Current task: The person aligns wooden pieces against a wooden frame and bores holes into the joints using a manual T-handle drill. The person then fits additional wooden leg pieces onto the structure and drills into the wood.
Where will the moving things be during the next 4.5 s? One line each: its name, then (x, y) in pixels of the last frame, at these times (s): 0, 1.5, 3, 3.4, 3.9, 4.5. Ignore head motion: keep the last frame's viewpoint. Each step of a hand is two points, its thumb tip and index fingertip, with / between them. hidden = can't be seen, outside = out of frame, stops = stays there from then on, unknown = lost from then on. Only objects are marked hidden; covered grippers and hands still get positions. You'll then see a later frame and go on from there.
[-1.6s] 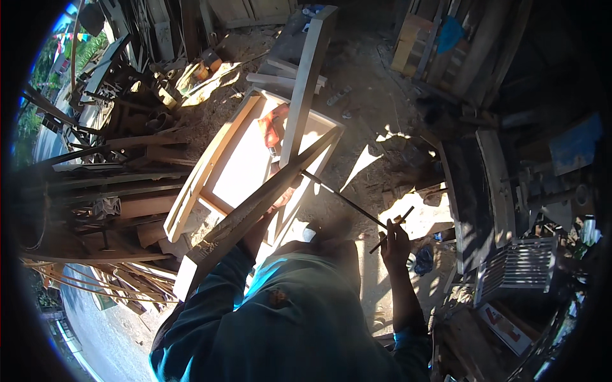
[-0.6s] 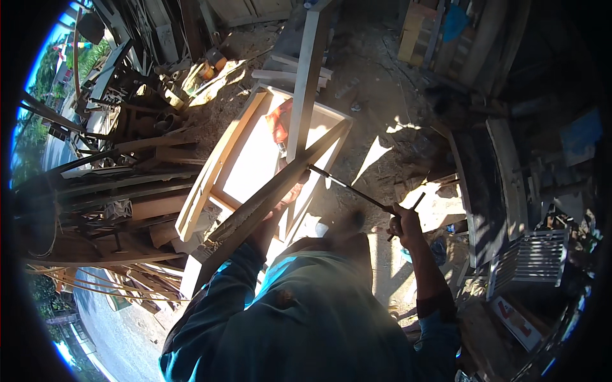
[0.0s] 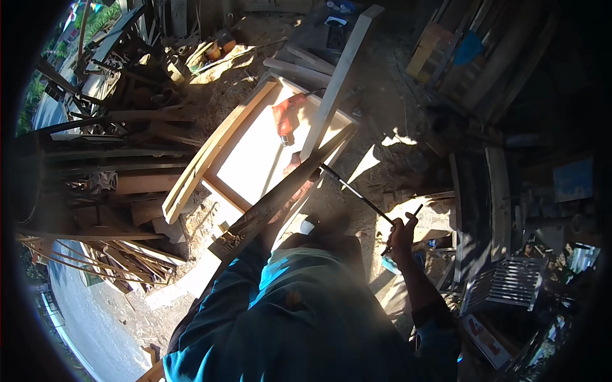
left hand: (314, 163)/(312, 156) (308, 162)/(303, 152) (317, 167)/(309, 154) (318, 161)/(306, 153) (311, 169)/(298, 154) (312, 169)/(300, 152)
right hand: (399, 220)/(402, 215) (397, 211)/(387, 217) (401, 211)/(400, 228) (396, 232)/(407, 215) (392, 227)/(402, 216) (397, 215)/(375, 228)

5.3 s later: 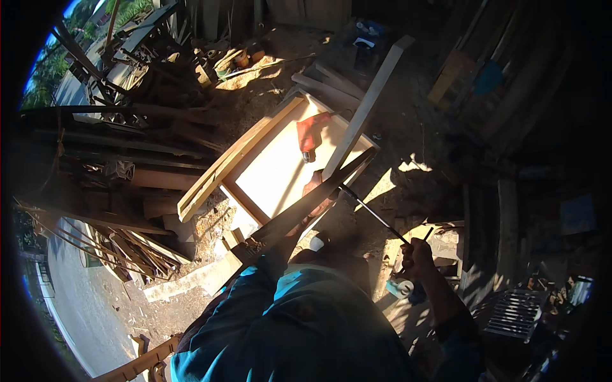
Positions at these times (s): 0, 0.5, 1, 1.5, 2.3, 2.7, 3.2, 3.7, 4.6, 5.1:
left hand: (337, 186)/(337, 172) (327, 179)/(322, 163) (326, 178)/(317, 161) (339, 185)/(328, 171) unknown
right hand: (411, 240)/(415, 247) (401, 261)/(411, 245) (413, 230)/(411, 252) (408, 248)/(419, 240) (412, 259)/(412, 244) (399, 247)/(406, 244) (407, 235)/(406, 246) (407, 245)/(405, 248) (400, 246)/(412, 242) (408, 237)/(396, 244)

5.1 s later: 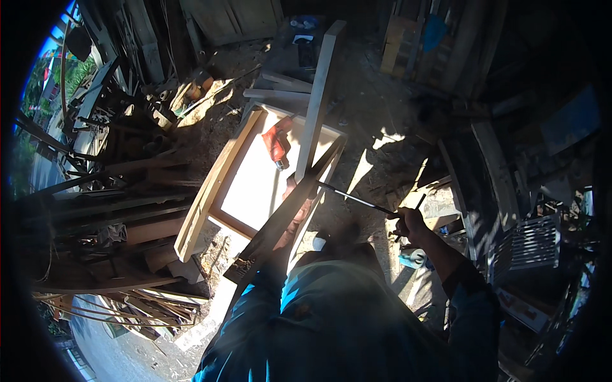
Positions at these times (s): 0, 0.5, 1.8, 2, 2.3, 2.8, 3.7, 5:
right hand: (400, 208)/(390, 219) (402, 215)/(402, 218) (396, 213)/(392, 225) (394, 211)/(391, 220) (405, 215)/(403, 211) (400, 216)/(394, 217) (407, 196)/(400, 200) (408, 210)/(409, 209)

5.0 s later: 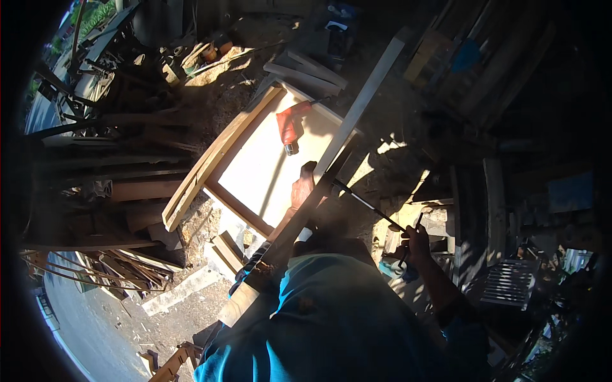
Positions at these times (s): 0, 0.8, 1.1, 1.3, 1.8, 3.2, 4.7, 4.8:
left hand: (328, 180)/(314, 164) (326, 182)/(323, 165) (326, 180)/(322, 163) (326, 179)/(321, 162) (323, 179)/(316, 163) (296, 220)/(279, 211) (358, 247)/(345, 260) (377, 245)/(367, 259)
right hand: (408, 226)/(409, 225) (396, 240)/(408, 229) (393, 235)/(396, 233) (399, 226)/(397, 230) (400, 221)/(391, 227) (469, 247)/(467, 250) (333, 91)/(332, 80) (330, 92)/(328, 79)

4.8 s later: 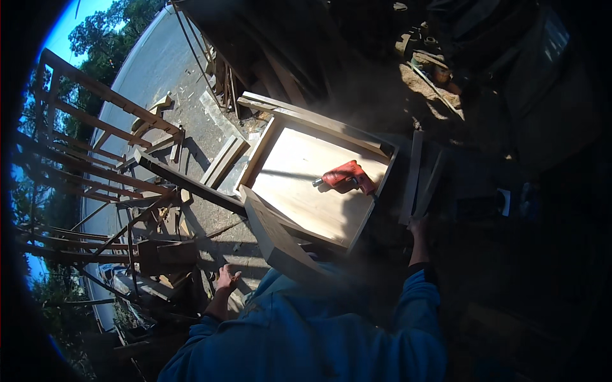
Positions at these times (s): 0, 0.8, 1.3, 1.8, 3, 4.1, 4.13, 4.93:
short wooden slat: (429, 185) (418, 195) (330, 186) (283, 146) (236, 134) (219, 126) (218, 125) (273, 89)
left hand: (241, 274)/(230, 265) (257, 280)/(252, 278) (249, 257)/(246, 253) (186, 189)/(191, 188) (240, 107)/(245, 112) (240, 88)/(250, 92) stops
right hand: (412, 215)/(429, 210) (423, 225)/(420, 219) (345, 207)/(338, 212) (326, 178)/(338, 159) (246, 218)/(266, 211) (228, 212)/(246, 212) (227, 212)/(245, 211) (294, 137)/(297, 142)

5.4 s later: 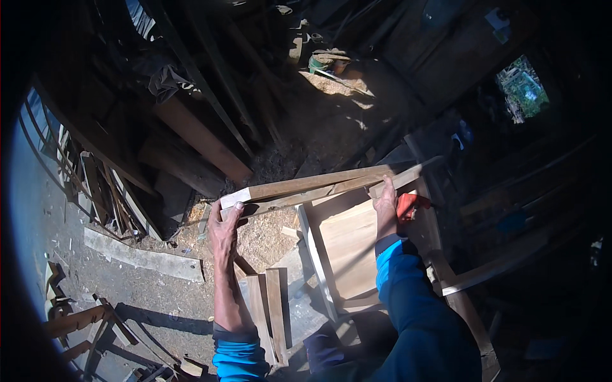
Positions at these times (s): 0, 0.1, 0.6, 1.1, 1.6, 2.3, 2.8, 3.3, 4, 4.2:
crossed wooden leg pair: (316, 188) (316, 188) (332, 179) (387, 172) (418, 157) (413, 157) (409, 153) (409, 158) stops
short wooden slat: (405, 178) (403, 182) (416, 175) (449, 158) (492, 134) (481, 140) (434, 151) (472, 152) (441, 221) (437, 218)
left hand: (241, 202)/(234, 198) (243, 206)/(230, 202) (261, 198)/(231, 166) (284, 211)/(260, 182) (327, 197)/(319, 182) (313, 203)/(300, 183) (303, 224)/(289, 209) (304, 222)/(294, 213) (407, 245)/(393, 234) (435, 229)/(421, 224)
right hand: (385, 175)/(385, 177) (385, 173)/(383, 175) (399, 168)/(397, 168) (428, 152)/(426, 151) (472, 130)/(468, 128) (456, 133)/(459, 132) (440, 132)/(437, 131) (465, 175)/(467, 182) (458, 256)/(462, 239) (445, 249)/(447, 235)

